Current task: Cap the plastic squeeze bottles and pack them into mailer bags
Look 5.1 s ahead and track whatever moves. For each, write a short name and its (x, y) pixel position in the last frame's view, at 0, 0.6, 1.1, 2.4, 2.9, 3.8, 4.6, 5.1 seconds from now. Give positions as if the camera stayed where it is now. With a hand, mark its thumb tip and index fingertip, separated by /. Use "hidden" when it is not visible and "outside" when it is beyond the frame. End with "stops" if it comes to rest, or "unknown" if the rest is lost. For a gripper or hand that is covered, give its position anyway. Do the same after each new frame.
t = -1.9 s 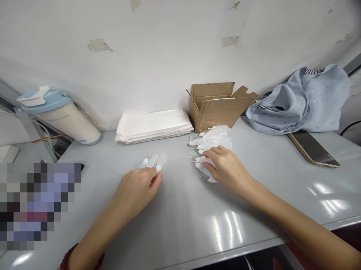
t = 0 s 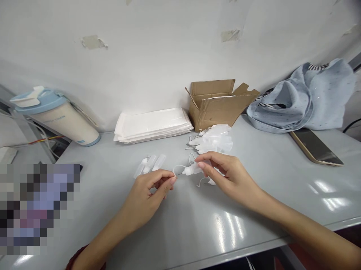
small translucent squeeze bottle: (195, 169) (194, 171) (194, 173) (194, 179) (194, 183) (193, 186) (166, 162) (166, 161)
left hand: (174, 179)/(176, 187) (175, 179)/(176, 187) (175, 181)/(176, 191) (176, 185)/(180, 189) (177, 188)/(181, 196) (176, 188)/(180, 195) (162, 175)/(151, 190) (164, 175)/(150, 191)
right hand: (201, 164)/(195, 166) (199, 164)/(194, 166) (198, 166)/(193, 170) (190, 183)/(187, 181) (191, 186)/(186, 185) (190, 187)/(185, 188) (193, 156)/(191, 148) (201, 147)/(198, 147)

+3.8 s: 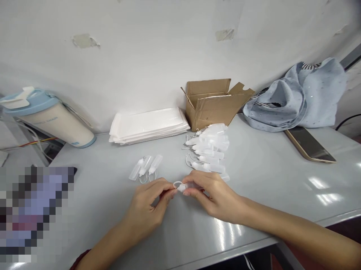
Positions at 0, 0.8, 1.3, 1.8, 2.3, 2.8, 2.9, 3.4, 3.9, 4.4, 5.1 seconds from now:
small translucent squeeze bottle: (189, 187) (162, 163) stops
small translucent squeeze bottle: hidden hidden (202, 146) (201, 147) (194, 155) (189, 165) (189, 165) (188, 166) (189, 167) (187, 175) (189, 176)
left hand: (173, 189)/(177, 196) (158, 176)/(147, 192) (161, 176)/(146, 193) (162, 177)/(147, 192) (165, 172)/(165, 168) (169, 177)/(172, 185) (169, 178)/(171, 185) (171, 179)/(175, 185) (171, 179)/(175, 185) (173, 185)/(176, 193) (175, 187)/(178, 193)
right hand: (186, 188)/(182, 188) (189, 156)/(188, 148) (198, 147)/(195, 146) (207, 148)/(197, 145) (203, 152)/(196, 149) (198, 161)/(191, 158) (197, 162)/(191, 160) (197, 162)/(191, 161) (198, 163)/(191, 161) (198, 172)/(188, 171) (195, 174)/(186, 172)

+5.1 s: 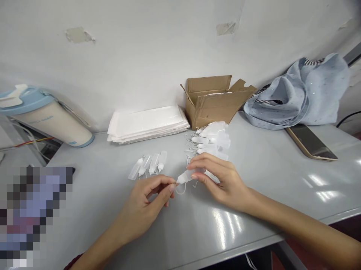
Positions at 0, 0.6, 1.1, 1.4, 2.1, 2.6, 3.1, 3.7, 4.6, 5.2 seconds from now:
small translucent squeeze bottle: (189, 175) (185, 182) (187, 181) (187, 180) (147, 157) (150, 158) stops
small translucent squeeze bottle: (200, 176) (200, 176) (200, 176) (200, 176) (200, 176) (198, 172) (198, 171) (190, 178) (190, 181) (189, 186)
left hand: (175, 186)/(178, 193) (176, 189)/(176, 204) (177, 187)/(178, 199) (172, 178)/(178, 191) (142, 166)/(139, 176) (145, 167)/(130, 184) (152, 170)/(138, 185) (164, 174)/(165, 165) (172, 179)/(170, 193) (174, 182)/(172, 197)
right hand: (195, 173)/(187, 172) (194, 178)/(185, 180) (194, 178)/(185, 182) (196, 175)/(188, 180) (197, 166)/(200, 168) (195, 177)/(199, 171) (196, 175)/(202, 171) (190, 174)/(191, 183) (191, 170)/(200, 188) (191, 174)/(204, 191)

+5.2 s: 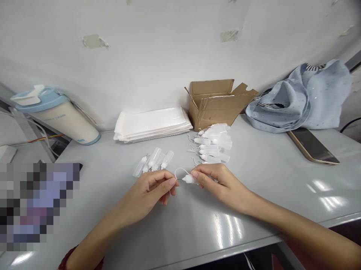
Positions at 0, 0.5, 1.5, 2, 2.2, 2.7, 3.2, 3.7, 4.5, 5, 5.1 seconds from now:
small translucent squeeze bottle: (193, 179) (194, 180) (193, 185) (193, 182) (191, 185) (190, 189) (190, 190) (188, 193) (157, 181) stops
small translucent squeeze bottle: hidden hidden hidden hidden hidden hidden hidden hidden (219, 192) (204, 188) (203, 189)
left hand: (177, 179)/(175, 194) (178, 180)/(175, 196) (179, 185)/(177, 201) (176, 179)/(176, 192) (179, 184)/(176, 199) (178, 182)/(175, 200) (180, 188)/(173, 205) (176, 192)/(167, 208) (151, 168)/(131, 184) (176, 180)/(180, 188) (177, 181)/(180, 191)
right hand: (193, 172)/(206, 189) (194, 172)/(205, 190) (191, 179)/(191, 191) (191, 175)/(192, 190) (189, 178)/(190, 192) (188, 181)/(188, 194) (187, 182)/(191, 197) (185, 190)/(184, 192) (213, 197)/(231, 193) (199, 190)/(205, 192) (197, 194)/(202, 194)

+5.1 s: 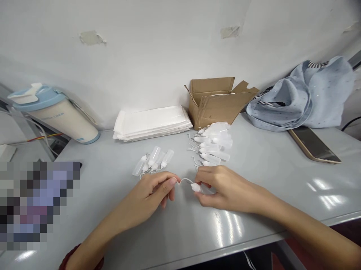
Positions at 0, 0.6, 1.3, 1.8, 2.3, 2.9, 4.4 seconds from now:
small translucent squeeze bottle: (203, 188) (200, 192) (200, 192) (200, 192) (197, 193) (197, 191) (158, 173)
left hand: (176, 179)/(180, 190) (182, 181)/(173, 202) (181, 179)/(183, 195) (182, 182)/(179, 201) (183, 186)/(184, 201) (181, 183)/(175, 201) (141, 161)/(128, 178)
right hand: (197, 193)/(202, 193) (193, 198)/(196, 192) (193, 198)/(198, 191) (193, 199)/(197, 192) (191, 199)/(197, 194) (189, 196)/(194, 190) (206, 188)/(213, 191)

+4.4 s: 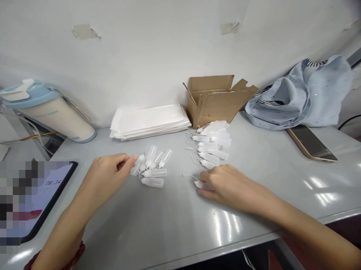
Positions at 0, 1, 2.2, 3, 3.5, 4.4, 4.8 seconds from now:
small translucent squeeze bottle: (205, 185) (194, 187) (194, 187) (192, 190) (193, 184) (191, 193) (159, 170)
left hand: (139, 161)/(125, 177) (176, 182)/(176, 193) (176, 181)/(175, 195) (179, 186)/(179, 200) (176, 180)/(177, 192) (179, 190)/(177, 204) (147, 165)/(140, 180)
right hand: (204, 187)/(212, 190) (191, 193)/(191, 195) (191, 189)/(195, 197) (189, 193)/(194, 200) (190, 188)/(191, 195) (186, 198)/(192, 204) (200, 170)/(202, 167)

